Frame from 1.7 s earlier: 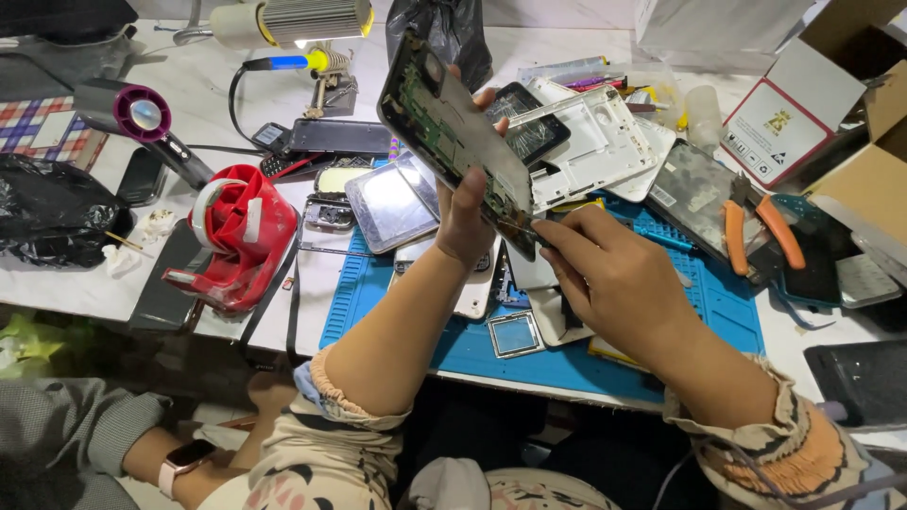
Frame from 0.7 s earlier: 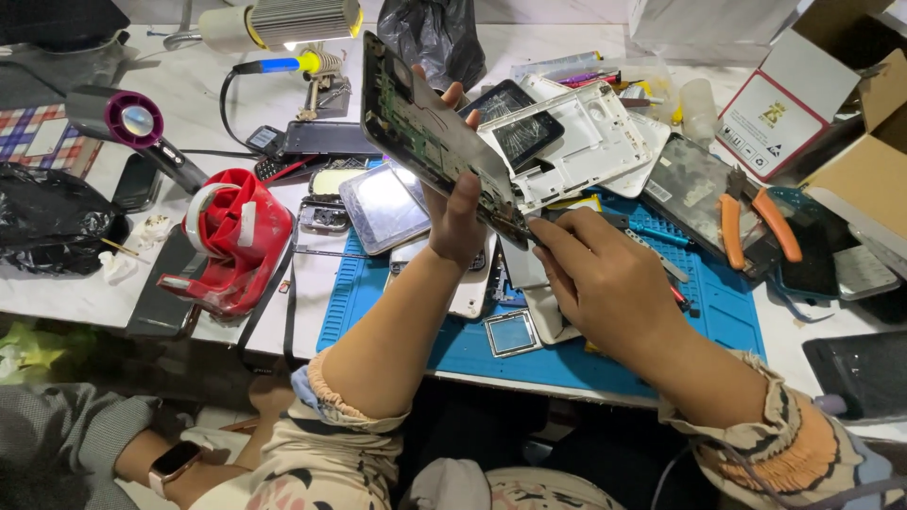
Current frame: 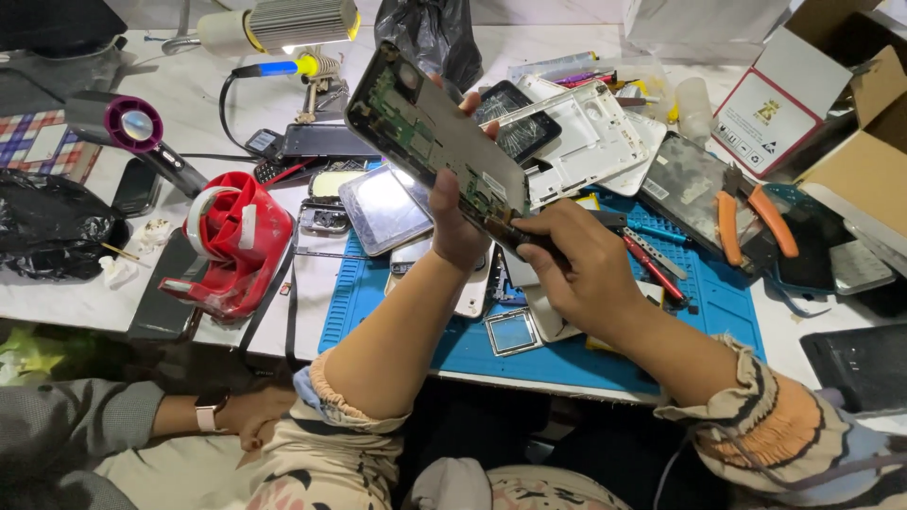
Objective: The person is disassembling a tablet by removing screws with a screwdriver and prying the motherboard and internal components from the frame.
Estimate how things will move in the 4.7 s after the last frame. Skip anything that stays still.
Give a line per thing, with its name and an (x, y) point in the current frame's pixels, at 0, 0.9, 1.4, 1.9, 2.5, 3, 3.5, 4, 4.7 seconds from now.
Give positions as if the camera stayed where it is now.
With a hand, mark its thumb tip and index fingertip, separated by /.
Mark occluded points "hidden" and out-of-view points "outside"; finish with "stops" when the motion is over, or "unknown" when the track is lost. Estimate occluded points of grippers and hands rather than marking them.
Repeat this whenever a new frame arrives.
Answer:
opened tablet frame with metal backing: (442, 142) (461, 147) (493, 142) (517, 155) (525, 177) (528, 168) (533, 180) (529, 182) (519, 174)
green motherboard: (422, 146) (442, 147) (489, 136) (515, 155) (551, 167) (610, 154) (622, 145) (671, 117) (681, 106)
small black screwdriver: (546, 248) (598, 175) (578, 215) (597, 214) (591, 220) (601, 200) (619, 186) (680, 152) (693, 148)
left hand: (447, 173)/(431, 89) (459, 148)/(469, 93) (525, 215)/(510, 113) (538, 246)/(522, 111) (564, 252)/(566, 133) (524, 186)/(577, 132) (510, 169)/(580, 122) (491, 163)/(566, 114) (469, 148)/(559, 111)
right hand: (525, 244)/(518, 226) (570, 178)/(577, 151) (525, 229)/(564, 221) (549, 238)/(551, 194) (547, 241)/(577, 208) (566, 205)/(578, 191) (592, 190)/(569, 153) (667, 123)/(656, 150) (652, 146)/(671, 137)

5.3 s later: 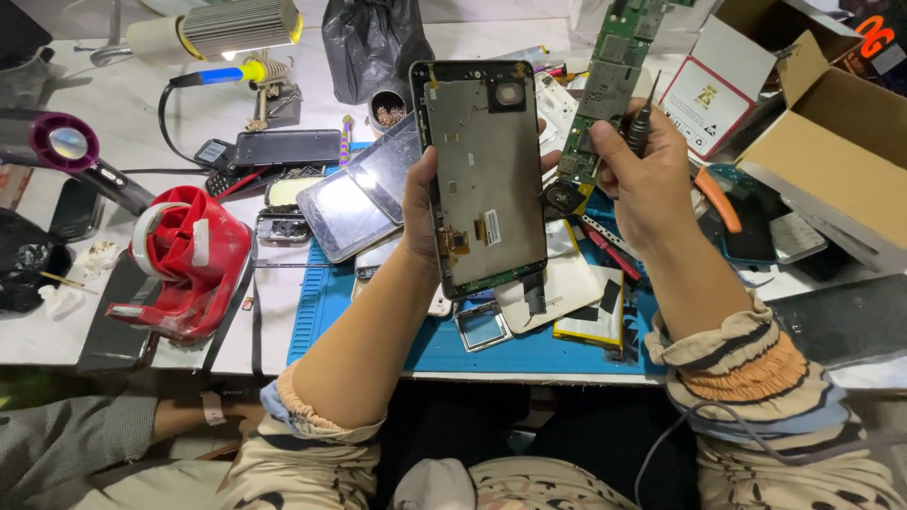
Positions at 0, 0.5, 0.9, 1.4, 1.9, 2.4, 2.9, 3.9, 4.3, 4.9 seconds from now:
opened tablet frame with metal backing: (480, 176) (488, 179) (475, 181) (486, 184) (475, 179) (469, 180) (467, 177) (512, 195) (519, 194) (508, 185)
green motherboard: (609, 88) (603, 87) (618, 82) (608, 92) (754, 37) (815, 20) hidden hidden hidden hidden
small black screwdriver: (639, 130) (643, 121) (649, 117) (643, 117) (822, 40) outside outside (621, 112) (625, 110) (632, 113)
left hand: (432, 149)/(519, 121) (444, 147)/(516, 140) (436, 136)/(497, 142) (450, 136)/(504, 144) (438, 130)/(509, 137) (433, 131)/(501, 142) (428, 133)/(502, 134) (441, 177)/(561, 162) (446, 178)/(565, 157) (434, 165)/(542, 150)
right hand: (594, 121)/(604, 126) (607, 103)/(606, 113) (627, 94)/(621, 108) (621, 79)/(613, 106) (775, 56)/(806, 0) outside outside (603, 114)/(587, 115) (604, 110)/(586, 111) (609, 116)/(601, 115)

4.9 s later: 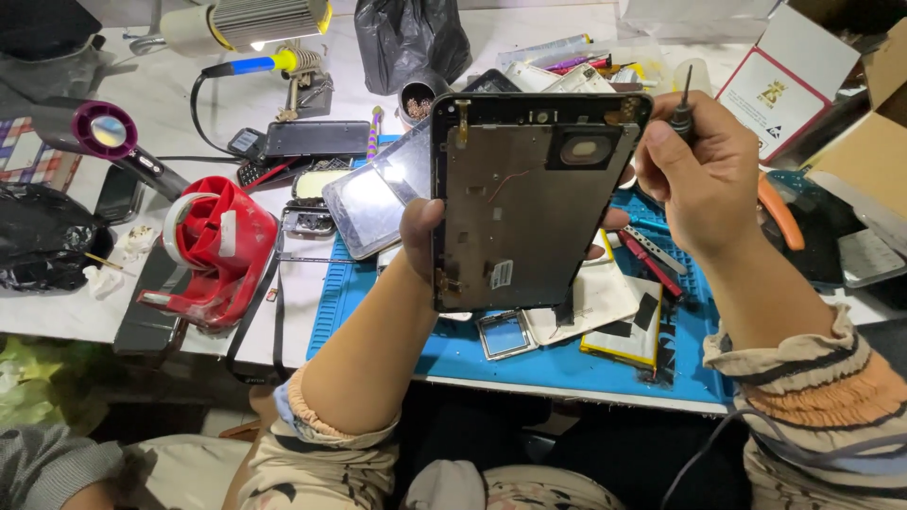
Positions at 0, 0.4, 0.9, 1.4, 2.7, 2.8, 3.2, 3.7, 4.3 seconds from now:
opened tablet frame with metal backing: (536, 198) (530, 196) (505, 175) (494, 176) (423, 153) (424, 155) (429, 152) (423, 154) (446, 164)
small black screwdriver: (680, 123) (643, 137) (619, 164) (612, 168) (549, 221) (550, 225) (542, 237) (563, 231) (576, 216)
left hand: (456, 178)/(576, 163) (443, 165)/(555, 151) (417, 142)/(510, 124) (411, 133)/(508, 116) (327, 122)/(432, 79) (333, 124)/(433, 73) (347, 122)/(443, 66) (335, 136)/(442, 70) (350, 137)/(443, 94)
right hand: (654, 126)/(645, 123) (625, 144)/(614, 149) (599, 166)/(590, 166) (589, 173)/(578, 160) (567, 225)/(539, 220) (570, 223)/(540, 224) (559, 229)/(537, 231) (544, 241)/(558, 223) (580, 203)/(529, 206)

